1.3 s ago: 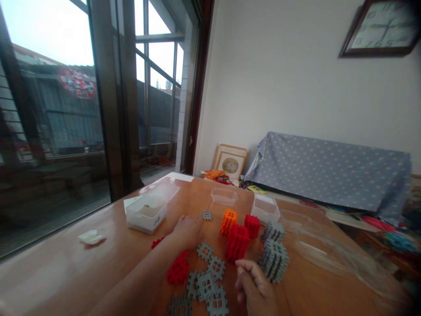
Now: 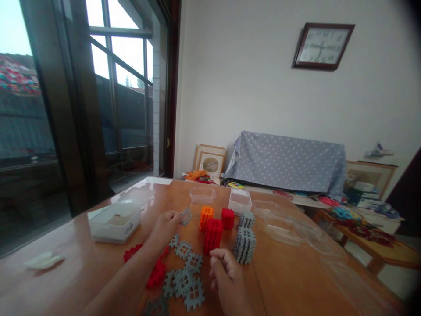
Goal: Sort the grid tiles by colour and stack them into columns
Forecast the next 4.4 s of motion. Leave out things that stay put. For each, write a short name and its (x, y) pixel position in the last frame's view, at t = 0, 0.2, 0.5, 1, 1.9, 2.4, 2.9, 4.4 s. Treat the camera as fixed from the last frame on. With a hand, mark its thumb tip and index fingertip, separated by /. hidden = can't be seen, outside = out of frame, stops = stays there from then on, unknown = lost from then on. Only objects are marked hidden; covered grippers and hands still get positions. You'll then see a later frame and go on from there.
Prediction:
grey grid tile: (185, 216) (197, 218) (221, 233) (234, 238) (248, 227) (247, 230) stops
left hand: (182, 215)/(182, 224) (192, 218)/(194, 224) (213, 233)/(215, 240) (227, 240)/(230, 248) (201, 226)/(204, 230) (202, 227)/(204, 232) (204, 228)/(205, 233) (186, 253)/(189, 255)
right hand: (213, 256)/(209, 257) (213, 260)/(214, 247) (223, 252)/(235, 227) (236, 253)/(243, 230) (254, 236)/(254, 224) (252, 237)/(251, 226) (253, 237)/(251, 226) (212, 270)/(215, 285)

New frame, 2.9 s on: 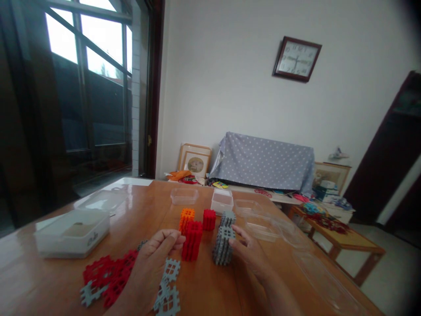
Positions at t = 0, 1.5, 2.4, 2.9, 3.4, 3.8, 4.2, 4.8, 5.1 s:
grey grid tile: (163, 291) (163, 291) (164, 278) (177, 251) (187, 256) (198, 259) (193, 253) (197, 252) (222, 235)
left hand: (179, 234)/(182, 239) (160, 263)/(163, 265) (158, 296)/(166, 280) (166, 249)/(182, 247) (177, 254)/(186, 254) (185, 264)/(190, 265) (183, 254)/(185, 260) (187, 257)/(187, 262) (184, 253)/(190, 258)
right hand: (232, 239)/(231, 227) (187, 279)/(190, 295) outside/(170, 308) (178, 294)/(178, 287) (189, 276)/(192, 280) (203, 263)/(203, 271) (197, 270)/(204, 248) (201, 273)/(206, 247) (222, 248)/(226, 230)

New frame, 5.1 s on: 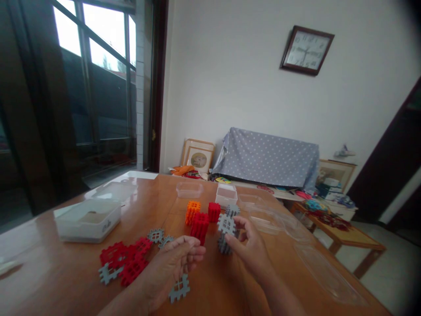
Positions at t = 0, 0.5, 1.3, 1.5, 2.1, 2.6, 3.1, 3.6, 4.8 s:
grey grid tile: (180, 257) (180, 257) (180, 257) (180, 257) (180, 257) (180, 257) (180, 257) (179, 256) (196, 244)
left hand: (194, 240)/(198, 244) (193, 239)/(192, 246) (193, 238)/(192, 248) (193, 239)/(192, 248) (193, 239)/(192, 249) (174, 226)/(175, 232) (175, 264)/(181, 247) (176, 256)/(176, 250) (192, 243)/(193, 250)
right hand: (229, 236)/(232, 220) (238, 227)/(238, 218) (237, 228)/(236, 217) (238, 227)/(237, 215) (237, 226)/(236, 214) (240, 223)/(240, 231) (196, 257)/(201, 272) (198, 257)/(199, 270) (202, 257)/(206, 238)

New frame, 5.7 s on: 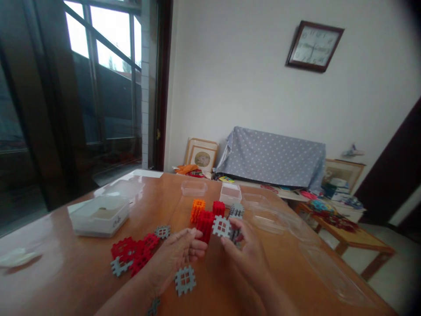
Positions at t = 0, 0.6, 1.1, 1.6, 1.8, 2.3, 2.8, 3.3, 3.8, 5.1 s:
grey grid tile: (222, 227) (237, 216) (236, 219) (237, 221) (236, 221) (236, 221) (236, 221) (236, 221) (236, 221) hidden
grey grid tile: (185, 280) (185, 280) (185, 280) (185, 280) (185, 280) (186, 285) (192, 286) (198, 248) (203, 239) (240, 213)
left hand: (196, 230)/(202, 236) (194, 229)/(195, 236) (194, 230)/(194, 236) (188, 224)/(188, 233) (182, 222)/(182, 228) (188, 231)/(188, 236) (191, 262)/(195, 264) (195, 240)/(196, 231) (197, 238)/(196, 245) (203, 232)/(213, 228)
right hand: (227, 238)/(229, 220) (243, 222)/(243, 214) (242, 224)/(241, 215) (244, 224)/(243, 221) (211, 259)/(209, 257) (189, 300)/(193, 280) (198, 299)/(191, 268) (199, 263)/(202, 246) (213, 239)/(214, 236) (248, 218)/(247, 210)

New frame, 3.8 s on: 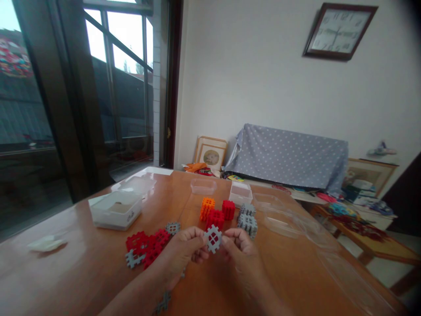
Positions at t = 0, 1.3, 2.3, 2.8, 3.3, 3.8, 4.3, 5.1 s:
grey grid tile: (213, 238) (251, 214) (249, 219) stops
left hand: (207, 237)/(206, 244) (214, 232)/(224, 227) unknown
right hand: (224, 239)/(225, 236) (261, 219)/(259, 211) (272, 212)/(263, 206) (275, 212)/(254, 209) (272, 218)/(249, 215) (270, 222)/(246, 217) (273, 221)/(249, 214) (272, 221)/(251, 214)

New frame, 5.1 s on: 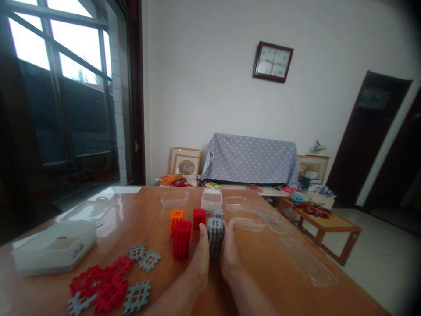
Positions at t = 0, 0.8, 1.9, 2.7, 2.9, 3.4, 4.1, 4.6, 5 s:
grey grid tile: (149, 261) (149, 261) (149, 261) (149, 247) (144, 239) (170, 244) (173, 246) (176, 245) (211, 219)
left hand: (203, 226)/(216, 224) (205, 226)/(214, 223) (145, 252)/(146, 247) (149, 251)/(145, 260) (147, 238)/(145, 247) (163, 248)/(162, 254) (164, 249)/(166, 259) (164, 251)/(170, 257) (158, 244)/(165, 250)
right hand: (232, 222)/(215, 219) (232, 222)/(216, 218) (172, 255)/(171, 274) (169, 267)/(170, 286) (169, 268)/(170, 287) (181, 252)/(173, 260) (176, 261)/(187, 236) (181, 262)/(184, 238) (214, 223)/(218, 212)

